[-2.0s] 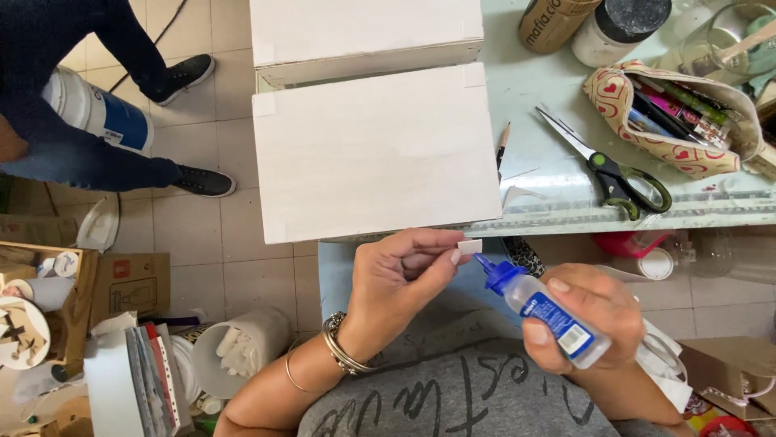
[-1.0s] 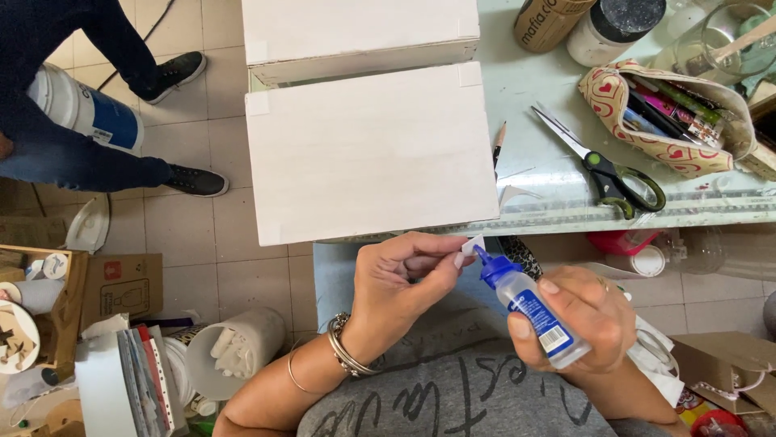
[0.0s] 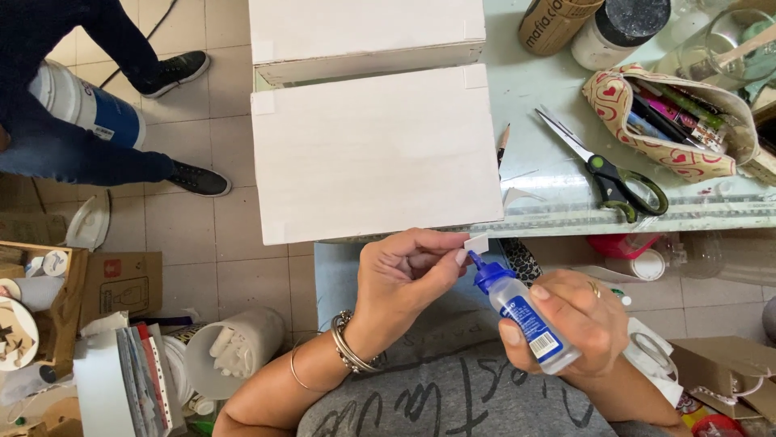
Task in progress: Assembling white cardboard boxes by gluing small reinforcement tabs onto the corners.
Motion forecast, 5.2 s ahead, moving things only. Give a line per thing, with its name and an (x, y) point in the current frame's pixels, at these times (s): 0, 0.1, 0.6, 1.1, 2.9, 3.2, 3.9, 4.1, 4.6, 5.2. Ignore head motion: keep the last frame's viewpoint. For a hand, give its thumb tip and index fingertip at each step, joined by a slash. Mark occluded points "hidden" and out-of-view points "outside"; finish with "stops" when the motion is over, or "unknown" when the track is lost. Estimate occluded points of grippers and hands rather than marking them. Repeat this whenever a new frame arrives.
glue bottle with blue cap: (526, 318) (526, 317) (535, 315) (535, 313) (541, 317) (619, 250) (557, 166) stops
small white cardboard tab: (477, 244) (477, 245) (474, 242) (476, 244) (477, 243) (465, 239) (505, 205) (502, 205) (496, 205) (490, 206)
left hand: (462, 260)/(467, 242) (463, 260)/(468, 243) (458, 254)/(464, 239) (460, 256)/(466, 242) (461, 255)/(467, 240) (452, 251)/(453, 234) (500, 223)/(502, 218) (501, 216)/(503, 212) (504, 224)/(509, 211) (478, 219)/(482, 209)
right hand: (505, 322)/(546, 299) (506, 321)/(548, 297) (514, 322)/(553, 297) (514, 319)/(555, 296) (522, 327)/(559, 295) (607, 253)/(643, 247) (553, 197)/(545, 179) (548, 195)/(532, 179) (542, 205)/(527, 187) (503, 203)/(497, 197)

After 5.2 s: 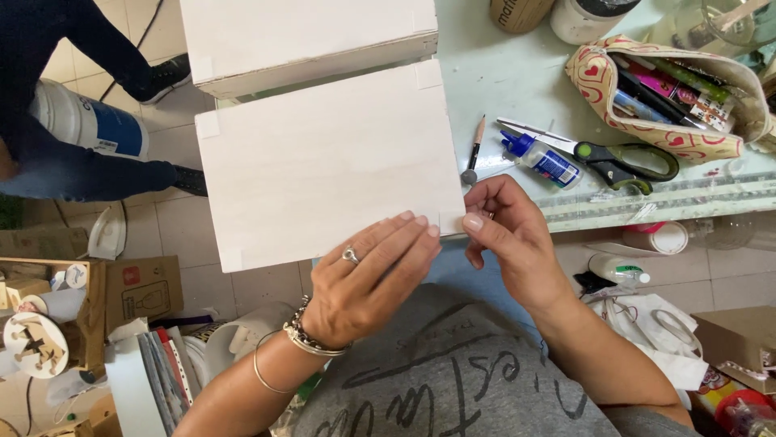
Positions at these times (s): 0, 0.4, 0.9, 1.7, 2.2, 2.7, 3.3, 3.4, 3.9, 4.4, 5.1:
left hand: (433, 246)/(436, 234) (439, 242)/(448, 233) (441, 243)/(447, 236) (438, 243)/(443, 239) (420, 277)/(432, 255) (305, 273)/(310, 302) (323, 326)/(319, 334) (367, 364)/(327, 356) (396, 346)/(397, 346) (386, 337)/(385, 338) (333, 349)/(347, 350)
right hand: (471, 216)/(469, 206) (465, 217)/(466, 200) (462, 215)/(464, 201) (470, 214)/(468, 201) (468, 212)/(470, 196) (443, 216)/(470, 202) (441, 211)/(476, 205) (439, 213)/(477, 205) (583, 199)/(570, 245) (585, 215)/(573, 262) (558, 179)/(577, 148)

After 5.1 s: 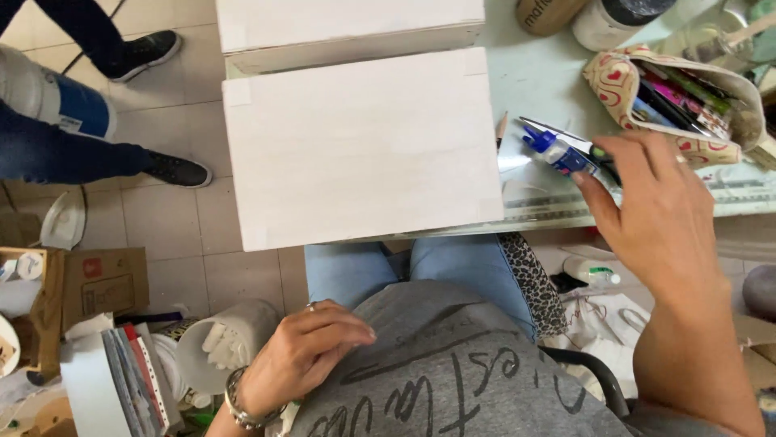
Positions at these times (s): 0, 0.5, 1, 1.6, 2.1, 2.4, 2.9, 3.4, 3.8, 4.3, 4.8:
glue bottle with blue cap: (561, 154) (559, 153) (612, 178) (699, 212) (608, 343) (556, 322) (556, 329) (564, 324) (568, 322) (572, 322) (558, 329)
small white cardboard tab: (477, 62) (477, 62) hidden hidden (470, 221) (483, 251) (479, 257) (482, 248) (486, 253) (487, 248) (492, 240)
left hand: (356, 338)/(372, 338) (354, 337)/(367, 303) (478, 69)/(445, 77) (480, 66)/(460, 71) (449, 241)/(454, 199) (462, 267)/(470, 233) (465, 270)/(478, 242) (463, 265)/(473, 227) (473, 270)/(487, 244) (471, 264)/(484, 238) (471, 258)/(480, 229)
right hand: (581, 175)/(600, 145) (563, 171)/(580, 146) (610, 184)/(635, 166) (723, 219)/(688, 205) (603, 351)/(648, 318) (532, 330)/(576, 292) (534, 336)/(588, 317) (539, 332)/(581, 294) (551, 322)/(595, 293) (547, 323)/(592, 292) (535, 332)/(576, 296)

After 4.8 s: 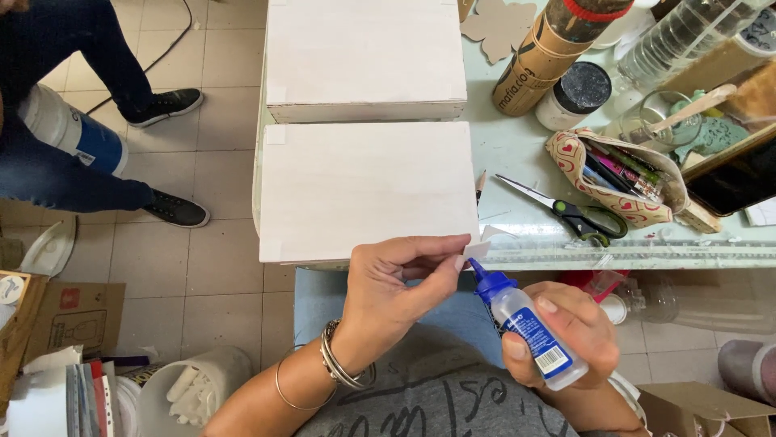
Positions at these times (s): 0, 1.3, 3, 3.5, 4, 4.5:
glue bottle with blue cap: (529, 329) (553, 225) (504, 178) stops
small white cardboard tab: (477, 250) (455, 249) (476, 243) (473, 248) (466, 249) (445, 238)
left hand: (461, 263)/(468, 242) (447, 263)/(447, 239) (469, 257)/(469, 236) (460, 257)/(445, 213) (453, 259)/(436, 214) (437, 249)/(434, 225)
right hand: (512, 340)/(543, 306) (535, 228)/(573, 229) unknown

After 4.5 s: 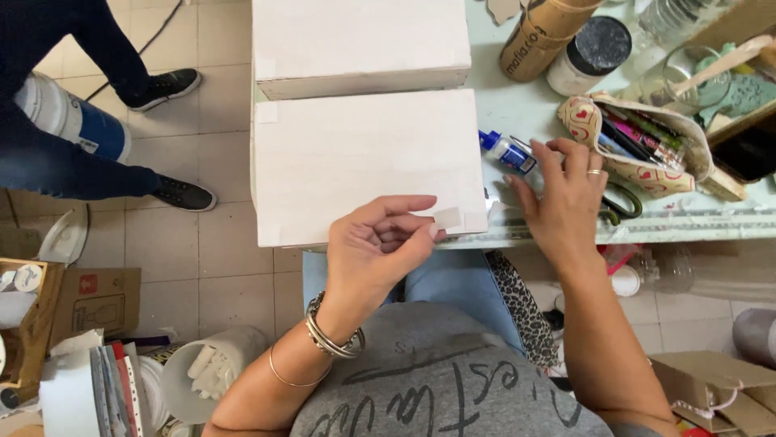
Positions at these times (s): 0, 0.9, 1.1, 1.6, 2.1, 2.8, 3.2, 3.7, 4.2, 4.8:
glue bottle with blue cap: (508, 152) (514, 276) (524, 273) (528, 272) (514, 284) (558, 168) (545, 168) (559, 151) stops
small white cardboard tab: (447, 218) (453, 217) (448, 219) (448, 216) (452, 215) (433, 148) (462, 87) (483, 78) (484, 73) (476, 81)
left hand: (439, 230)/(435, 205) (439, 233)/(440, 210) (439, 233)/(441, 212) (435, 233)/(439, 211) (439, 231)/(444, 209) (419, 166)/(427, 146) (438, 96)/(449, 92) (459, 84)/(472, 87) (461, 76)/(471, 84) (451, 75)/(458, 81)
right hand: (515, 172)/(538, 144) (504, 298)/(538, 258) (510, 292)/(552, 254) (516, 289)/(562, 255) (502, 303)/(544, 264) (554, 189)/(580, 184) (543, 176)/(568, 173) (525, 137)/(517, 117) (506, 117)/(492, 91) (490, 116)/(477, 93)

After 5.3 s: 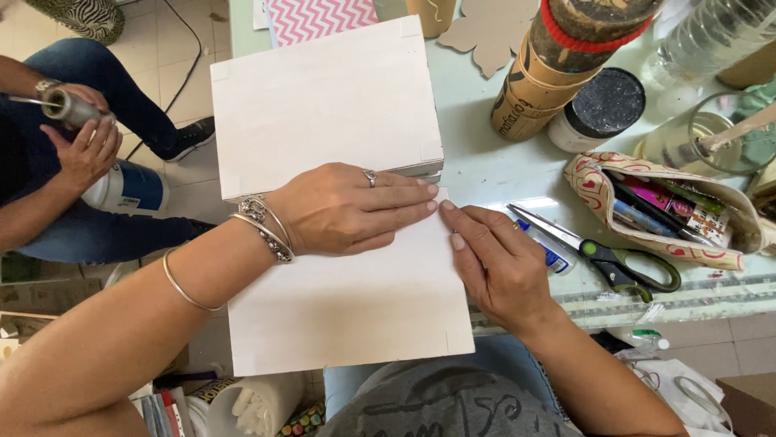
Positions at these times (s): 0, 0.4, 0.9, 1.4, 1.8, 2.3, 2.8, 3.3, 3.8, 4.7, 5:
small white cardboard tab: (441, 197) (439, 197) (437, 197) (438, 198) (433, 191) (430, 193) (425, 193) (429, 194) (425, 195) stops
left hand: (398, 232)/(428, 212) (396, 233)/(425, 213) (398, 231)/(424, 212) (394, 229)/(426, 210) (394, 229)/(420, 214) (399, 221)/(418, 214) (395, 218)/(414, 214) (393, 219)/(413, 216) (396, 220)/(415, 218) (370, 244)/(406, 237) (288, 242)/(298, 223)
right hand: (458, 236)/(442, 207) (456, 230)/(442, 193) (453, 230)/(440, 193) (473, 211)/(469, 177) (439, 185)/(436, 180) (440, 183)/(440, 185) (434, 187)/(438, 187) (437, 186)/(441, 183) (433, 190)/(440, 183) (422, 194)/(445, 198) (421, 194)/(444, 198)

